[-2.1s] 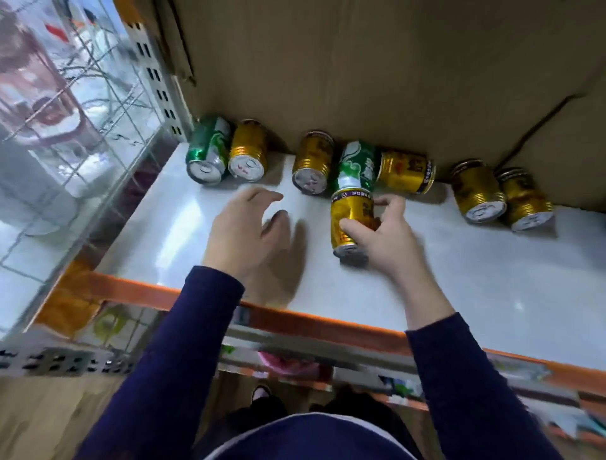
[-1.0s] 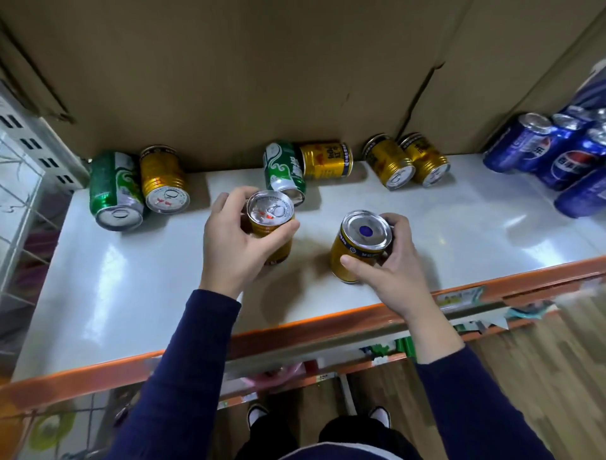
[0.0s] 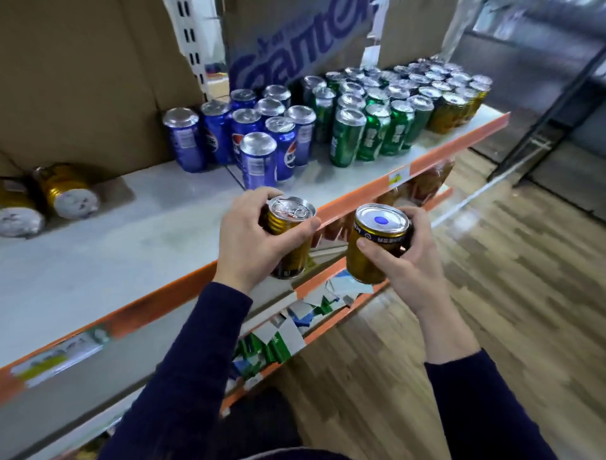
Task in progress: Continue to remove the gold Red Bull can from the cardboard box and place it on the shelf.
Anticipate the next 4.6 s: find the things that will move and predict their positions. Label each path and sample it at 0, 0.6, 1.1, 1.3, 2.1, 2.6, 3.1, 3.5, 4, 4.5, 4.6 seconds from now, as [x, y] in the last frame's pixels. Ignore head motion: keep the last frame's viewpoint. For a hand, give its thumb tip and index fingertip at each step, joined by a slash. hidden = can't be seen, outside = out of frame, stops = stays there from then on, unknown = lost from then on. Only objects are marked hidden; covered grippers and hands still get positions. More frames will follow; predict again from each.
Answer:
gold Red Bull can: [377, 242] [499, 142] [537, 107] [555, 88] [487, 65] [492, 68] [492, 68] [492, 68] [492, 68] [492, 68] hidden
gold Red Bull can: [290, 235] [448, 119] [498, 89] [517, 79] [513, 64] [514, 83] [502, 94] [494, 95] stops
left hand: [319, 221]/[291, 207] [472, 104]/[443, 105] [523, 69]/[492, 74] [537, 57]/[501, 69] [519, 46]/[494, 59] [526, 80]/[491, 77] [507, 95]/[485, 83] [498, 103]/[481, 83] [501, 98]/[490, 86] [481, 150]/[469, 148] [478, 170]/[465, 170]
right hand: [358, 244]/[385, 215] [480, 150]/[502, 134] [529, 106]/[532, 99] [541, 92]/[541, 84] [477, 66]/[463, 71] [495, 111]/[496, 112] [499, 112]/[497, 115] [500, 113]/[498, 115] [503, 111]/[495, 110] [487, 128]/[479, 127] [478, 140]/[470, 140]

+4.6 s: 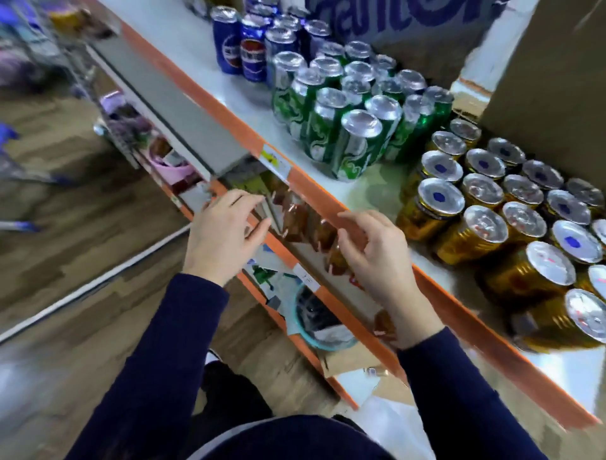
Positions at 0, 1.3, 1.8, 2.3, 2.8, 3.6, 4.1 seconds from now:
gold Red Bull can: hidden outside outside outside outside outside [132, 31]
left hand: [267, 215]/[260, 196] outside outside outside outside outside outside
right hand: [345, 232]/[341, 219] outside outside outside outside outside [126, 28]/[149, 28]

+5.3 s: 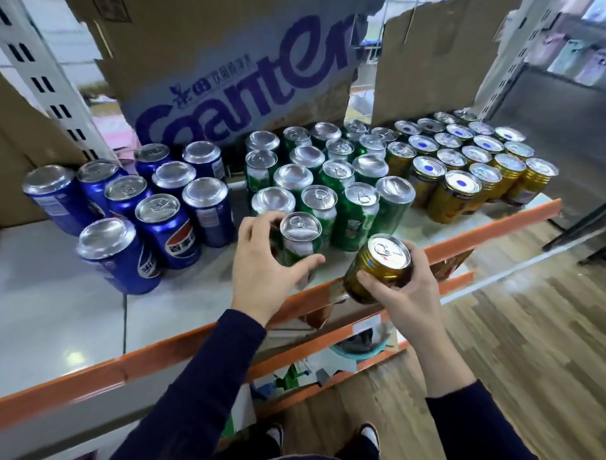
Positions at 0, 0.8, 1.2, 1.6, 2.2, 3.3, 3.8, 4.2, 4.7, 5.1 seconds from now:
gold Red Bull can: [377, 267] [442, 198] [422, 201] [425, 200] [430, 199] stops
left hand: [323, 256]/[287, 220] [405, 202]/[379, 179] [401, 203]/[375, 183] [399, 207]/[379, 180] [319, 258]/[297, 232] outside outside outside outside outside
right hand: [361, 276]/[388, 242] [436, 216]/[444, 175] [422, 212]/[429, 175] [427, 211]/[433, 181] [381, 223]/[371, 205] outside outside outside outside outside

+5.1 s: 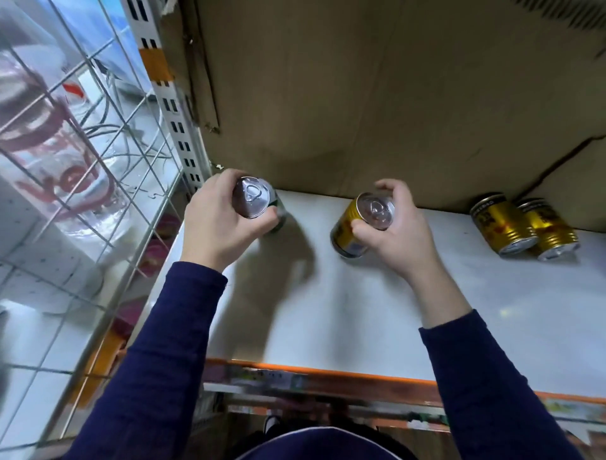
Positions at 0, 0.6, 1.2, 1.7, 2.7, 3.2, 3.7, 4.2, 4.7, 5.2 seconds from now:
green Sprite can: [258, 202] [380, 243] outside outside outside outside outside outside stops
gold Red Bull can: [362, 225] [487, 279] outside outside outside outside outside outside outside outside
left hand: [273, 208]/[250, 184] [405, 214]/[387, 217] outside outside outside outside outside outside outside outside
right hand: [355, 224]/[371, 185] [494, 272]/[506, 252] outside outside outside outside outside outside outside outside

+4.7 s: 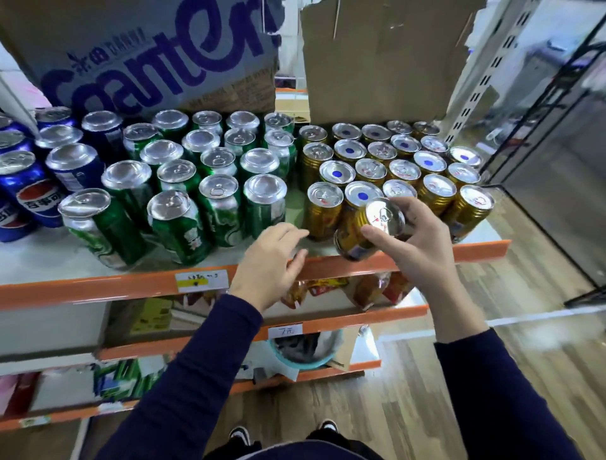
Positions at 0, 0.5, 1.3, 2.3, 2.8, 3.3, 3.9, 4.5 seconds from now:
gold Red Bull can: [369, 229] [315, 150] [298, 180] stops
left hand: [300, 251]/[301, 234] [291, 258]/[271, 250] [272, 261]/[261, 251] outside outside outside outside outside
right hand: [363, 220]/[382, 197] [306, 147]/[320, 121] [320, 193]/[316, 181] outside outside outside outside outside

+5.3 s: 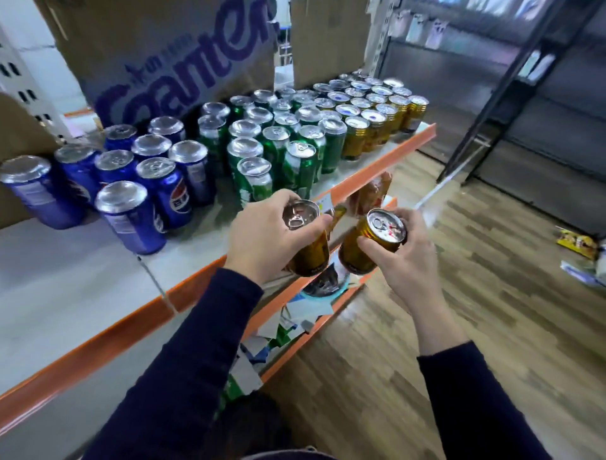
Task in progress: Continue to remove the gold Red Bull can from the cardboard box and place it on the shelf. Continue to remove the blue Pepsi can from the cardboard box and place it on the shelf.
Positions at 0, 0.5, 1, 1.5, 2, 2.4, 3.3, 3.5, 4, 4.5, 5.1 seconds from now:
gold Red Bull can: [306, 237] [373, 166] [406, 124] [419, 121] [422, 120] [410, 116] [410, 118] [408, 118] [410, 117] [410, 117] hidden
gold Red Bull can: [372, 241] [413, 178] [435, 127] [447, 90] [426, 99] [427, 99] [427, 99] [427, 99] [427, 99] [427, 99] hidden
left hand: [330, 214]/[305, 206] [397, 144]/[374, 144] [427, 108]/[403, 110] [436, 101]/[409, 109] [437, 101]/[412, 108] [426, 109]/[402, 102] [421, 119]/[402, 104] [420, 113]/[398, 102] [412, 117]/[396, 108] [380, 169]/[367, 166] [293, 307]/[270, 303]
right hand: [360, 239]/[383, 213] [405, 175]/[426, 160] [428, 124]/[441, 117] [439, 88]/[445, 81] [429, 102]/[420, 100] [421, 123]/[415, 124] [422, 122]/[415, 117] [422, 122]/[415, 116] [431, 121]/[426, 120] [399, 147]/[393, 146] [315, 229]/[304, 227]

